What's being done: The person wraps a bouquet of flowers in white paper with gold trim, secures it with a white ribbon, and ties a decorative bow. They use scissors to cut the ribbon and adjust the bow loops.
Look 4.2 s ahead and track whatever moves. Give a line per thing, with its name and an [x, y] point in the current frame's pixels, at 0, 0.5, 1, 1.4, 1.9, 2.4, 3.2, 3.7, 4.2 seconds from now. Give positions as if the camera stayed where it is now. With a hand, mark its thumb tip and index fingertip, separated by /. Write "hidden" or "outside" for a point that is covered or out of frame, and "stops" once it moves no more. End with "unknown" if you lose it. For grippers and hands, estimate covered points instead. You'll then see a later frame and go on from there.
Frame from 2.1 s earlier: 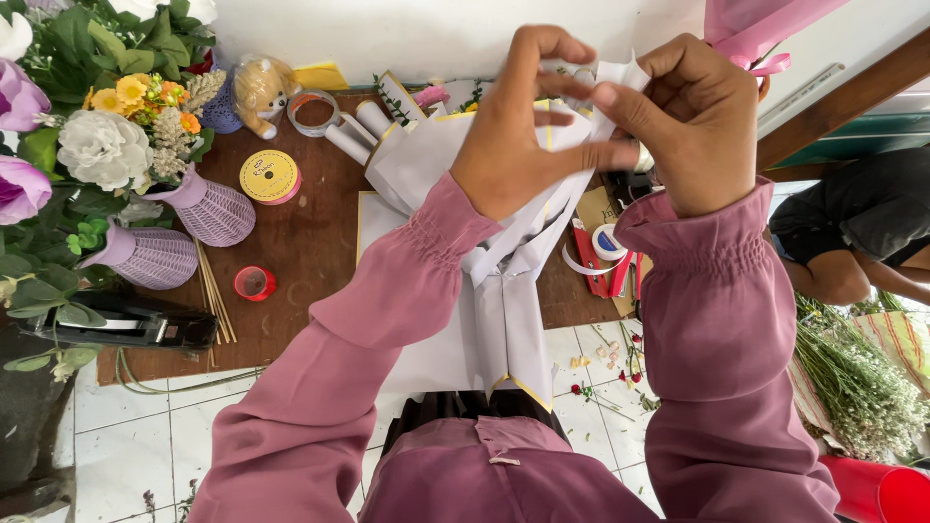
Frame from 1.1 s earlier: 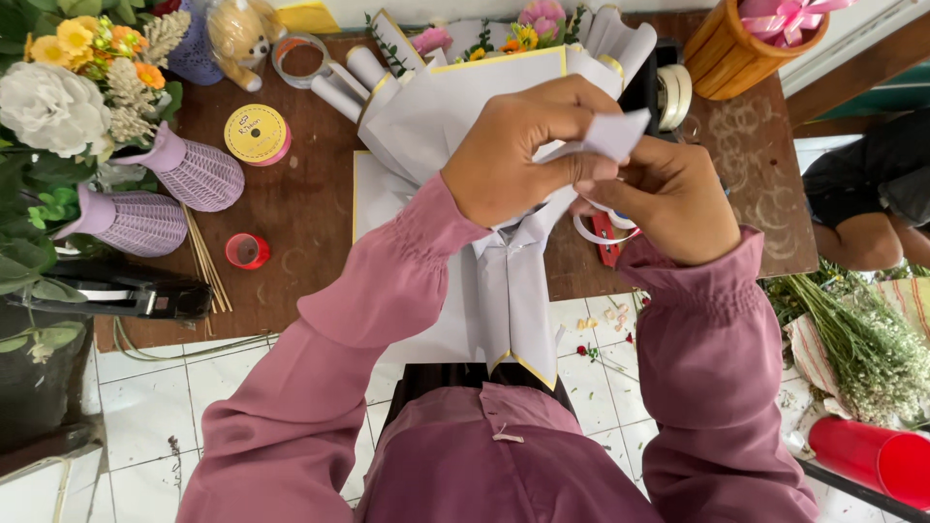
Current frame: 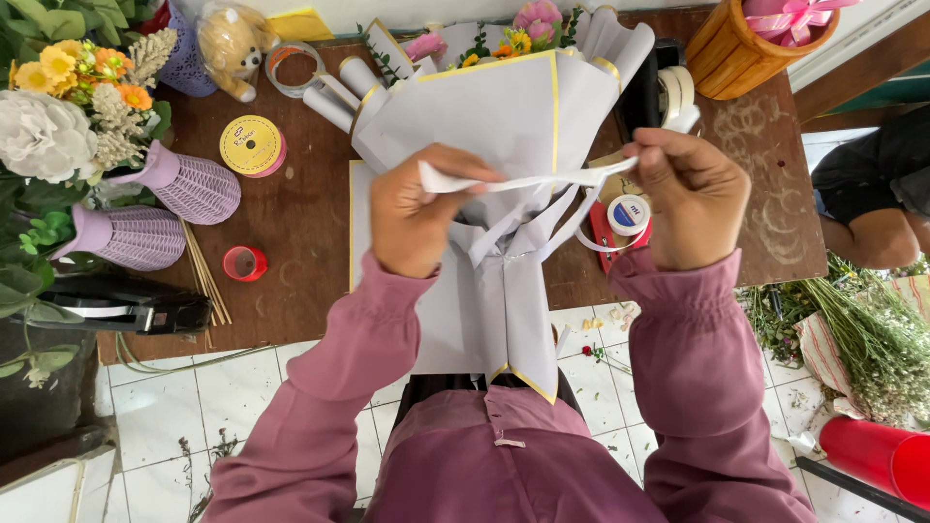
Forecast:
short white satin ribbon: [559, 179] [508, 256] [506, 269] [510, 269] [516, 263] [518, 265] [510, 267] [515, 264] [522, 261]
left hand: [488, 176]/[492, 179] [298, 268]/[296, 277] [310, 286]/[270, 272] [506, 285]/[489, 270] [497, 270]/[485, 280] [494, 274]/[486, 283] [488, 279]/[497, 273] [488, 285]/[503, 269] [495, 284]/[516, 268]
right hand: [647, 149]/[645, 135] [723, 218]/[723, 211] [722, 240]/[729, 226] [533, 267]/[540, 252] [542, 252]/[549, 254] [551, 252]/[557, 258] [525, 263]/[537, 262] [528, 248]/[536, 247] [535, 246]/[544, 242]

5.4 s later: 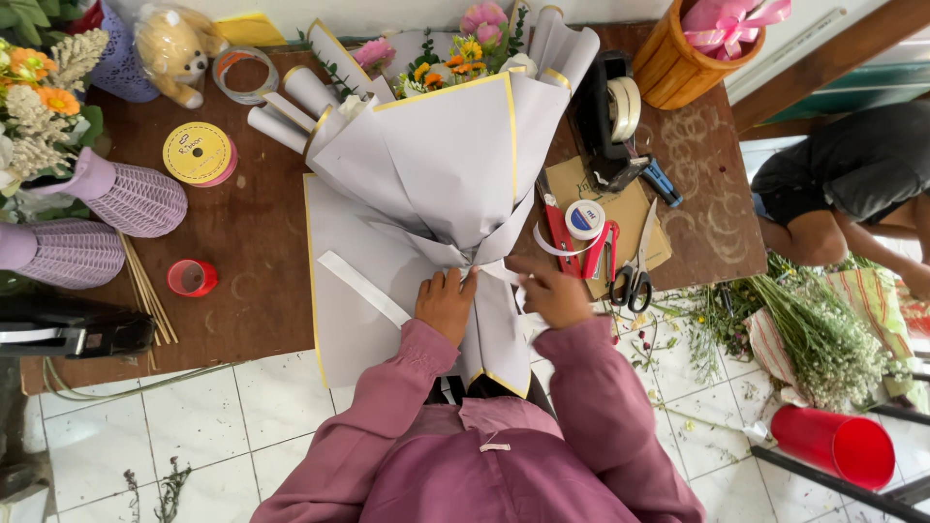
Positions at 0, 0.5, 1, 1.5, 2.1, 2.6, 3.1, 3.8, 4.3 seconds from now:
short white satin ribbon: [480, 269] [465, 271] [470, 269] [460, 272] stops
long white satin ribbon: hidden hidden hidden [572, 250] [592, 275] [487, 309] [441, 375] [619, 272] [543, 308]
white ribbon spool with blue label: [584, 219] [584, 219] [585, 218] [627, 235] [686, 239] [738, 229] [748, 219] [764, 197] [697, 203]
left hand: [461, 281]/[475, 271] [442, 297]/[465, 276] [486, 290]/[488, 273] [605, 267]/[587, 269] [529, 276]/[525, 270] [232, 373]/[229, 374] [140, 516]/[157, 472] [642, 294]/[632, 293] [550, 314]/[548, 327]
right hand: [519, 280]/[507, 262] [642, 252]/[648, 238] [569, 236]/[598, 208] [624, 239]/[615, 220] [678, 245]/[669, 232] [735, 225]/[726, 225] [746, 213]/[733, 220] [736, 214]/[737, 195] [687, 200]/[691, 206]

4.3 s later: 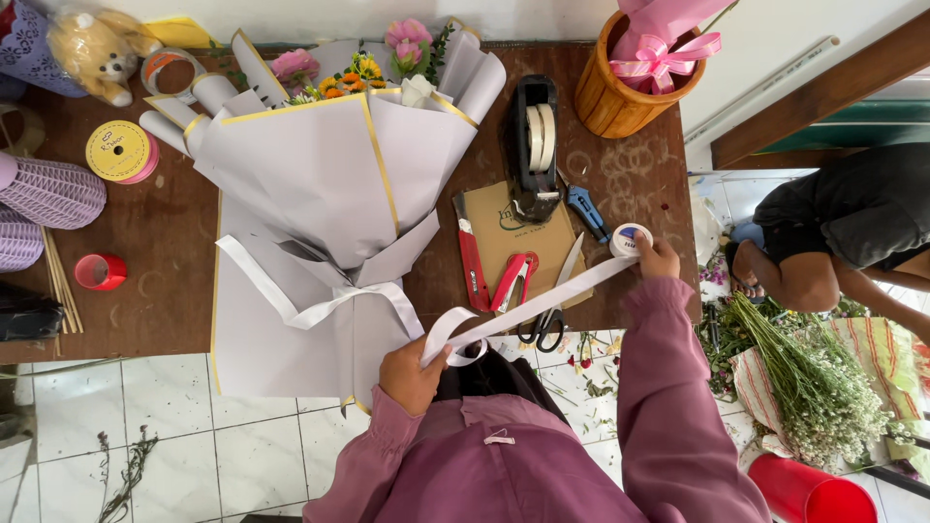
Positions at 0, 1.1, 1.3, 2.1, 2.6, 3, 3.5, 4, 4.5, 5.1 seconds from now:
long white satin ribbon: [458, 334] [433, 321] [432, 321] [422, 336] [423, 331] [540, 285] [558, 283] [559, 284] [559, 283] [551, 279]
white ribbon spool with blue label: [631, 241] [618, 257] stops
black-handled scissors: [549, 311] [595, 362] [605, 355] [599, 327] [601, 329] [603, 336] [595, 343] [593, 335] stops
left hand: [444, 345]/[443, 358] [440, 323]/[441, 320] [434, 324]/[435, 319] [417, 339]/[419, 336] [418, 333]/[419, 331] [552, 299]/[542, 275] [576, 291]/[564, 291] [577, 298]/[567, 297] [577, 294]/[567, 293] [569, 281]/[560, 278]
right hand: [637, 234]/[644, 239] [587, 381]/[595, 365] [608, 368]/[604, 356] [596, 333]/[603, 334] [592, 332]/[601, 337] [590, 345]/[603, 342] [579, 358]/[590, 349] [589, 351]/[588, 345] [584, 348]/[591, 345] [582, 341]/[593, 340]

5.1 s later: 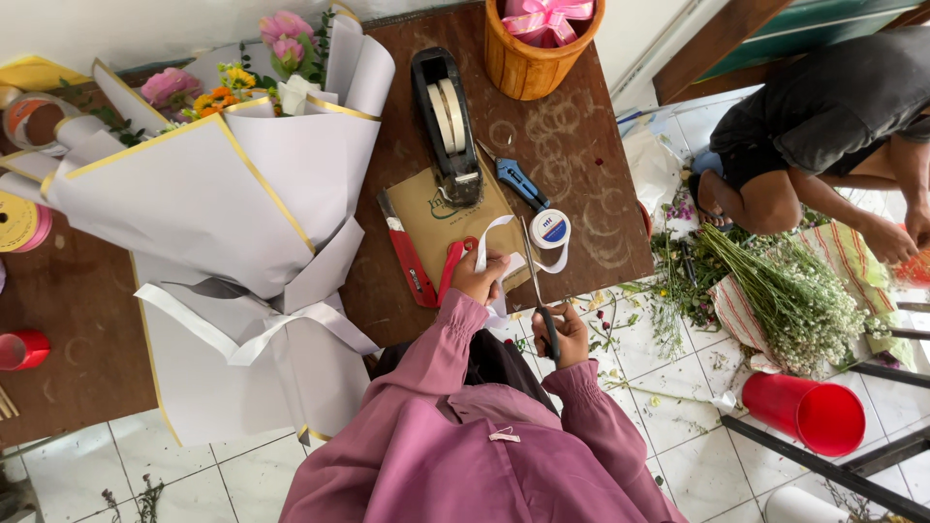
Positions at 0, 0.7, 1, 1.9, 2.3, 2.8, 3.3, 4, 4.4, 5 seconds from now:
long white satin ribbon: [490, 261] [350, 356] [279, 407] [186, 428] [160, 441] [156, 450] [149, 474] outside [108, 520] [131, 512]
black-handled scissors: [542, 307] [518, 276] stops
left hand: [508, 261]/[499, 258] [322, 317]/[309, 314] [157, 368]/[173, 361] [54, 437]/[38, 407] [49, 446]/outside outside outside [130, 522]/[71, 455] [115, 512]/[99, 479] outside/[136, 474]
right hand: [534, 317]/[545, 313] [408, 395]/[391, 347] [361, 424]/[352, 399] [316, 463]/[305, 421] [307, 487]/[286, 426] [426, 431]/[405, 389] [473, 412]/[459, 392] outside outside/[61, 515] [152, 485]/[140, 470]

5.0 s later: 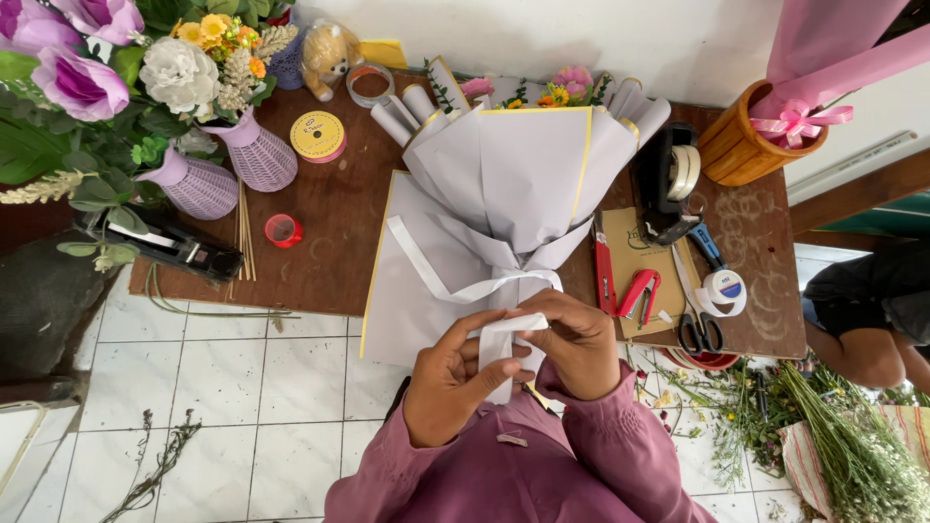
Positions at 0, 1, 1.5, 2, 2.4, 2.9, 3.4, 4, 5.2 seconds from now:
long white satin ribbon: [501, 341] [461, 321] [492, 287] [503, 287] [520, 281] [484, 211] [546, 240] [560, 265] [542, 268]
left hand: [516, 365]/[510, 315] [433, 314]/[418, 301] [472, 324]/[458, 290] [494, 324]/[473, 309] [506, 315]/[497, 299] [484, 176]/[474, 168] [547, 228]/[538, 210] [554, 264]/[546, 251] [542, 272]/[530, 259]
right hand: [518, 328]/[513, 314] [484, 335]/[482, 321] [495, 324]/[495, 318] [495, 337]/[496, 316] [509, 304]/[509, 304] [462, 359]/[465, 337] [582, 270]/[571, 272] [584, 271]/[611, 261] [552, 294]/[572, 267]

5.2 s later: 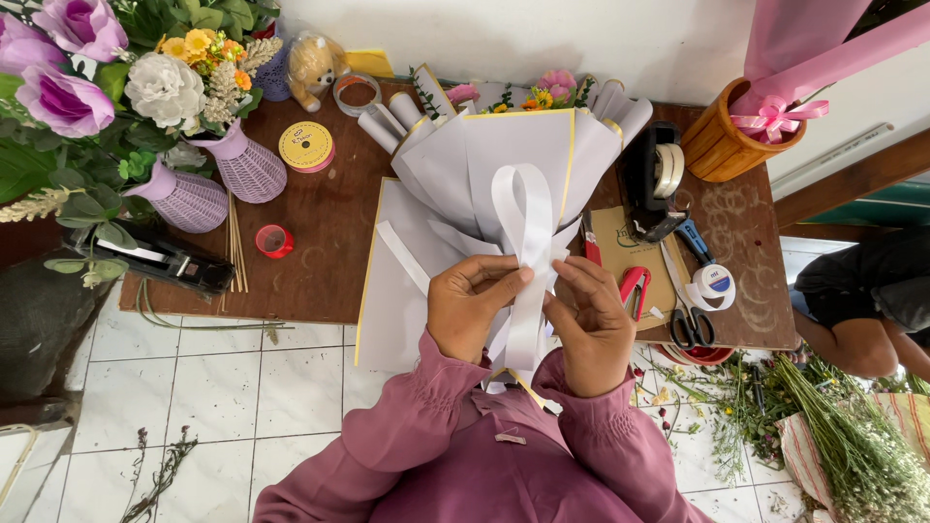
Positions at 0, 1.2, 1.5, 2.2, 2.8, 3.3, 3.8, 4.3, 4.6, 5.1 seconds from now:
long white satin ribbon: [532, 269] [541, 269] [537, 266] [530, 288] [482, 285] [488, 263] [487, 271] [509, 271] [520, 269] [527, 273]
left hand: [532, 272]/[520, 260] [526, 280]/[533, 255] [524, 273]/[528, 248] [532, 300]/[537, 264] [420, 290]/[430, 282] [468, 270]/[463, 262] [426, 262]/[438, 254] [492, 293]/[491, 284] [519, 298]/[521, 291] [534, 307]/[538, 312]
right hand: [543, 294]/[561, 267] [545, 279]/[571, 257] [557, 273]/[572, 253] [532, 283]/[546, 242] [591, 291]/[583, 271] [563, 287]/[574, 250] [612, 291]/[600, 278] [562, 306]/[556, 280] [530, 305]/[539, 284] [550, 298]/[562, 284]

